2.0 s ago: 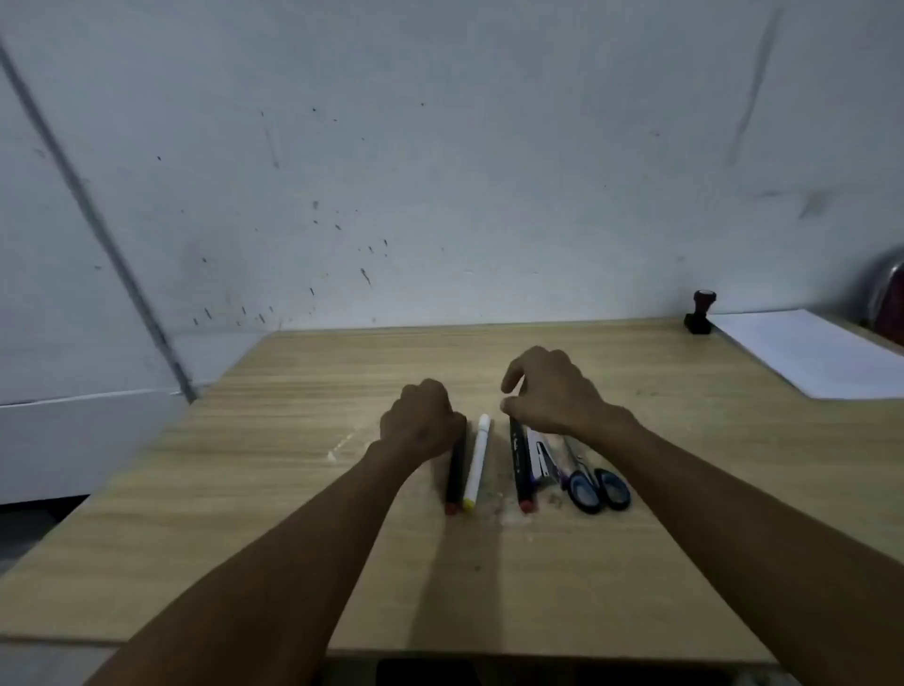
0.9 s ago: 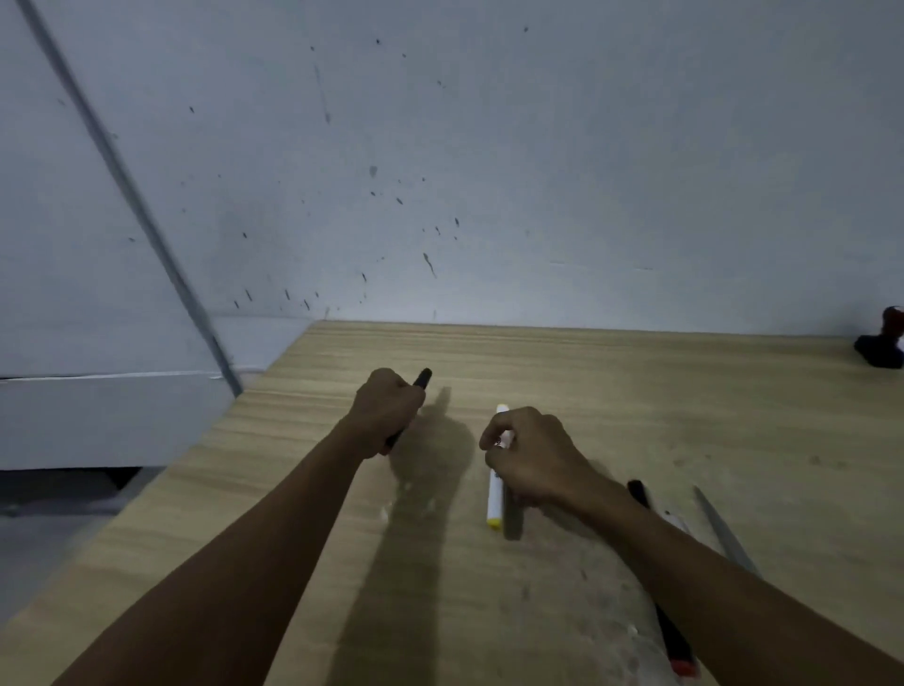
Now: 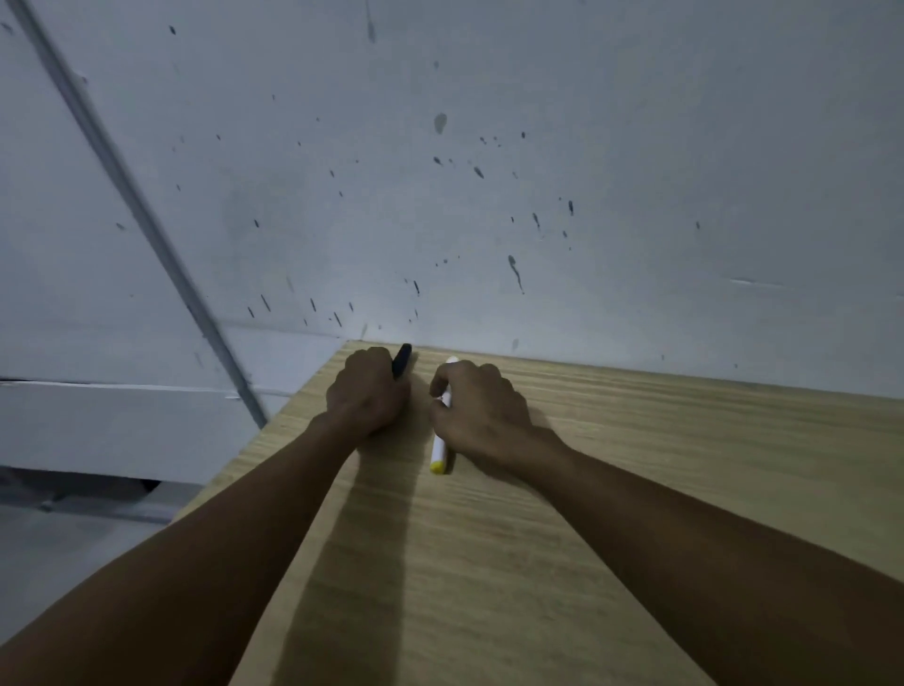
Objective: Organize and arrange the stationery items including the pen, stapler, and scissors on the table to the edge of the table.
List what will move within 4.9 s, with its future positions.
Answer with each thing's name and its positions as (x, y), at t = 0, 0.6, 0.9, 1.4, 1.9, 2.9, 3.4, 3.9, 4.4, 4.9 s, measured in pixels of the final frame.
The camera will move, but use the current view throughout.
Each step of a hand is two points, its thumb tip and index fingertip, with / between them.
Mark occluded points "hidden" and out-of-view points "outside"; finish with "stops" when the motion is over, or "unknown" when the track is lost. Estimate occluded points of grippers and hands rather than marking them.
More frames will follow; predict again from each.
black marker with red end: (397, 369) (397, 367) (396, 368) (392, 372) (384, 388) stops
white marker with yellow end: (444, 416) (432, 395) (431, 395) (435, 386) stops
black marker with red end: outside outside outside outside outside outside outside (595, 641) (493, 391) (482, 401)
small metal stapler: outside outside outside outside outside outside outside outside (560, 448) (538, 396)
left hand: (401, 373)/(388, 366) (398, 370)/(383, 364) (393, 371)/(380, 359) (399, 389)/(380, 364) (635, 539)/(629, 517) outside outside (605, 585)/(582, 582) (487, 401)/(484, 388) (493, 386)/(483, 374)
right hand: (434, 401)/(433, 391) (432, 396)/(427, 375) (430, 391)/(427, 369) (455, 412)/(461, 377) (702, 607)/(697, 556) outside outside outside (557, 451)/(584, 434) (527, 384)/(555, 380)

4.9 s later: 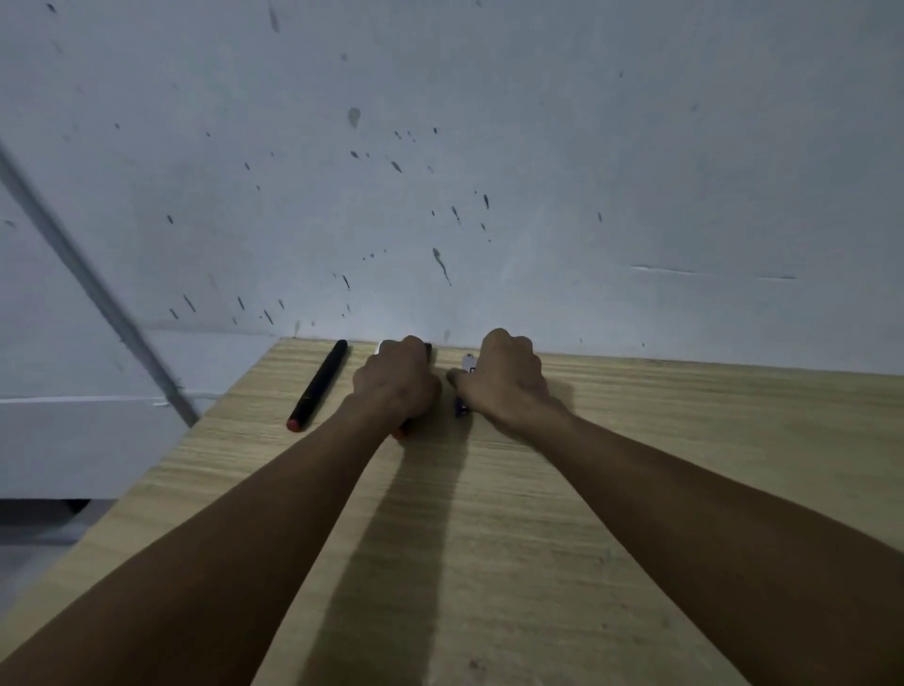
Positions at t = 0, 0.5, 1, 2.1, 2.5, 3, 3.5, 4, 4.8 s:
blue-handled scissors: outside outside outside outside (876, 647) (583, 450) (548, 391) (550, 400) (568, 430)
left hand: (425, 376)/(414, 365) (462, 376)/(460, 359) (773, 600)/(766, 572) outside outside (586, 439)/(580, 461) (608, 441)/(537, 381) (588, 421)/(544, 380) outside
right hand: (455, 373)/(480, 368) (506, 414)/(531, 399) (814, 612)/(803, 576) outside outside (724, 598)/(735, 561) (726, 570)/(731, 531) (773, 554)/(772, 514) outside

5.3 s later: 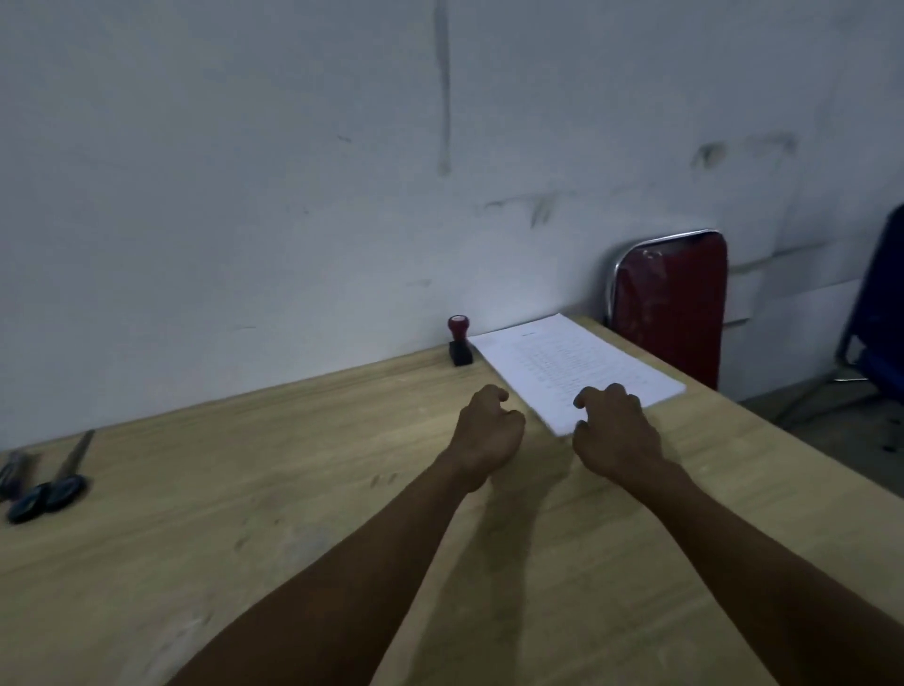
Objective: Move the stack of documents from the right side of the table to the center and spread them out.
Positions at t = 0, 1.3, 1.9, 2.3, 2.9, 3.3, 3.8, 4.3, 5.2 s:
stack of printed documents: (571, 368) (567, 386) (562, 353) (505, 284) (311, 329) (245, 434) (251, 438) (307, 587) (308, 596)
left hand: (518, 417)/(507, 394) (562, 376)/(564, 373) (558, 375)/(543, 391) (488, 338)/(491, 318) (132, 462)/(126, 412) outside outside outside outside
right hand: (586, 424)/(581, 405) (622, 400)/(659, 372) (633, 332)/(625, 297) (601, 301)/(620, 258) (317, 422)/(289, 377) (171, 583)/(149, 537) (170, 585)/(137, 544) outside outside

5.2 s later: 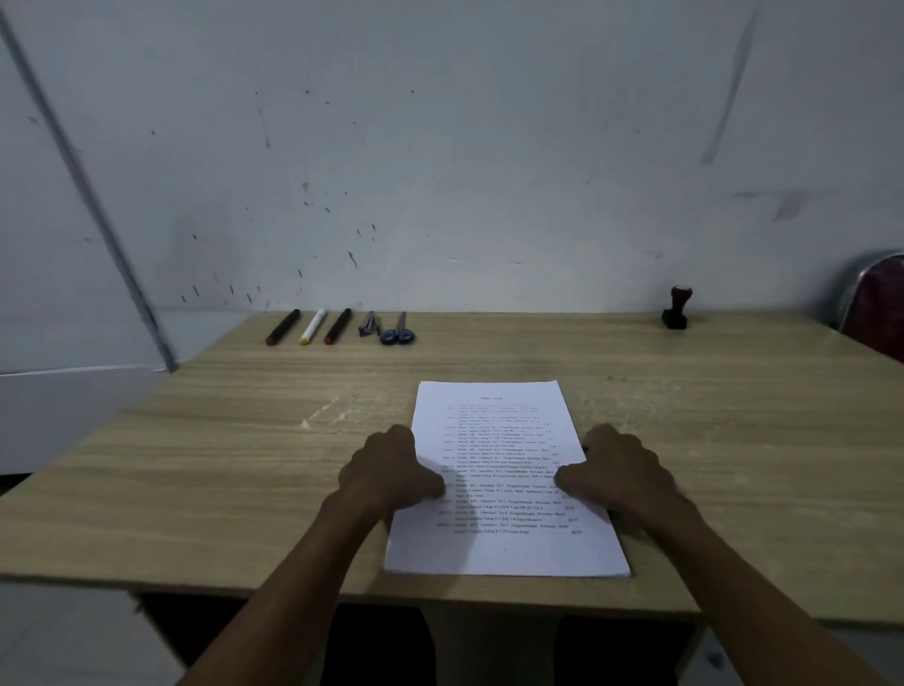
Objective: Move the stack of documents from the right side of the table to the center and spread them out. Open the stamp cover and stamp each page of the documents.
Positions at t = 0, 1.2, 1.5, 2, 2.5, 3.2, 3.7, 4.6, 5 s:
stack of printed documents: (499, 474) (478, 510) stops
red-handled rubber stamp: (678, 307) (678, 307) (678, 307) (676, 308) (643, 350) (634, 385) (636, 387) (700, 391) (683, 388)
black stamp cover: (674, 322) (674, 322) (674, 322) (666, 322) (623, 369) (606, 402) (594, 396) (628, 428) (629, 430)
left hand: (445, 484)/(411, 451) (593, 346)/(592, 334) (603, 332)/(605, 322) (595, 327)/(596, 318) (592, 357)/(587, 337) (627, 422)/(623, 390) (619, 415)/(621, 384) (649, 446)/(615, 423) (662, 448)/(624, 402)
right hand: (558, 473)/(579, 455) (650, 342)/(665, 329) (663, 327)/(695, 320) (666, 315)/(678, 325) (616, 364)/(638, 367) (600, 387)/(611, 395) (603, 385)/(605, 399) (661, 390)/(681, 401) (647, 387)/(666, 390)

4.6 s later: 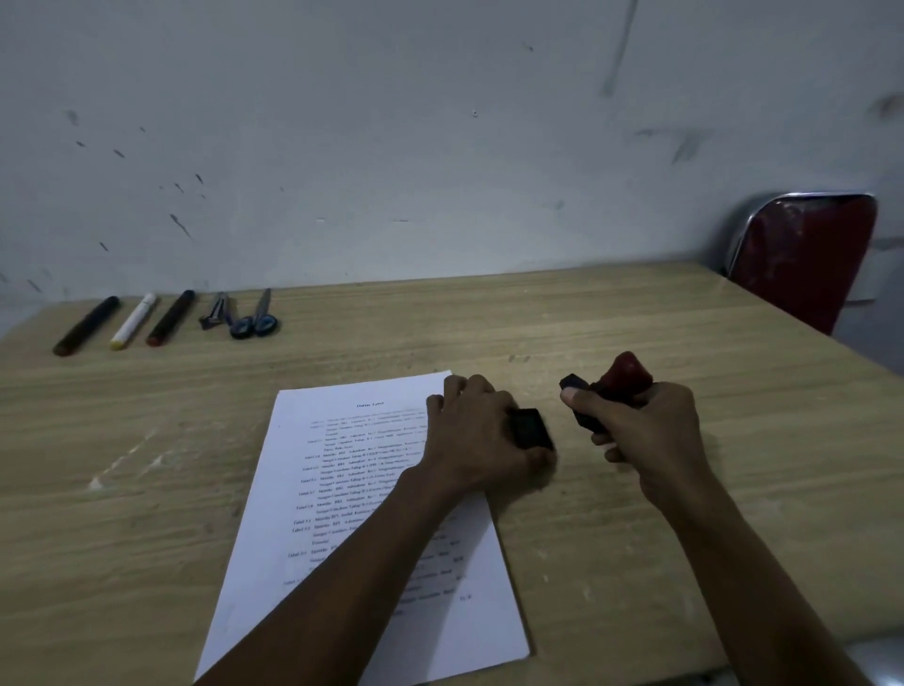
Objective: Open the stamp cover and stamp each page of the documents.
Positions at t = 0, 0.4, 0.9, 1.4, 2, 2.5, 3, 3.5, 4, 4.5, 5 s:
red-handled rubber stamp: (607, 389) (588, 391) (505, 396) (440, 425) (431, 440) (426, 444) (429, 440) (427, 442) (429, 441) (465, 428) (545, 412)
left hand: (554, 454)/(516, 421) (567, 459)/(525, 397) (516, 433)/(500, 382) (447, 477)/(428, 380) (382, 445)/(379, 426) (380, 445)/(379, 425) (380, 445)/(378, 423) (378, 446)/(377, 425) (378, 447)/(377, 426) (378, 448)/(375, 429) (310, 391)/(312, 396)
right hand: (564, 389)/(586, 398) (547, 390)/(569, 388) (493, 372)/(496, 393) (429, 390)/(447, 399) (424, 415)/(436, 398) (425, 423)/(437, 413) (430, 422)/(445, 408) (433, 429)/(445, 415) (435, 428)/(448, 410) (456, 393)/(499, 388) (532, 378)/(563, 371)

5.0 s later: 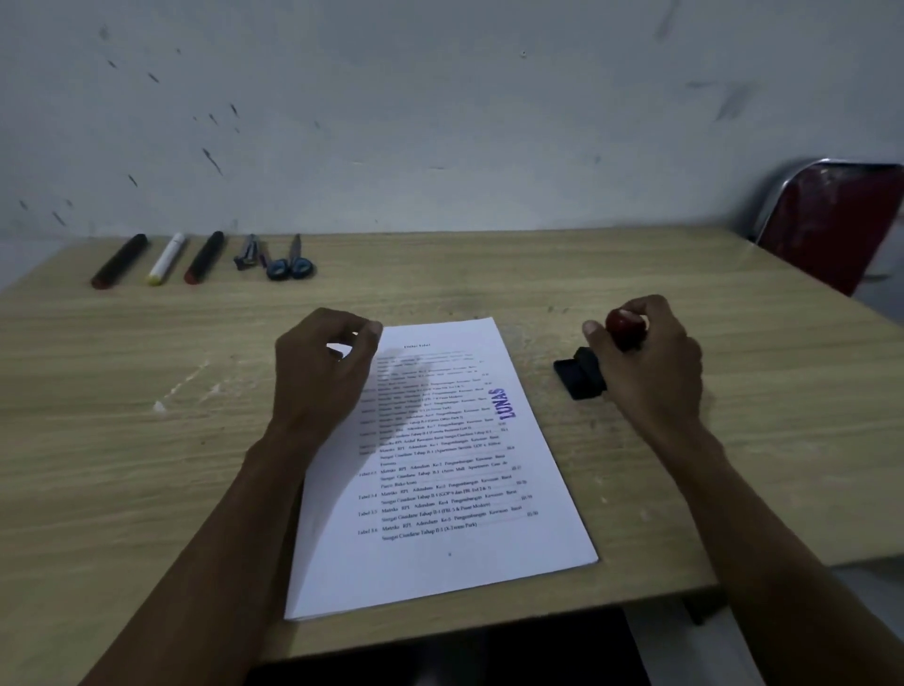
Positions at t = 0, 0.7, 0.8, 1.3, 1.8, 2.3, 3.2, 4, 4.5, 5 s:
red-handled rubber stamp: (613, 345) (586, 350) stops
printed top sheet: (431, 453) (431, 453) (431, 453) (431, 453) (430, 444) (435, 438) (415, 373) (157, 462) stops
left hand: (372, 323)/(373, 328) (369, 324)/(370, 330) (369, 324)/(370, 331) (374, 372)/(317, 369) (351, 364)/(332, 363) (350, 354)/(326, 346) (320, 327)/(327, 341) (85, 404)/(48, 424) (101, 395)/(57, 382) (162, 413)/(127, 397)
right hand: (589, 319)/(618, 314) (551, 342)/(590, 322) (550, 346)/(595, 319) (496, 410)/(533, 421) (512, 411)/(527, 418) (521, 404)/(532, 399) (517, 358)/(524, 350) (248, 421)/(258, 386) (221, 431)/(250, 386) (262, 425)/(278, 384)

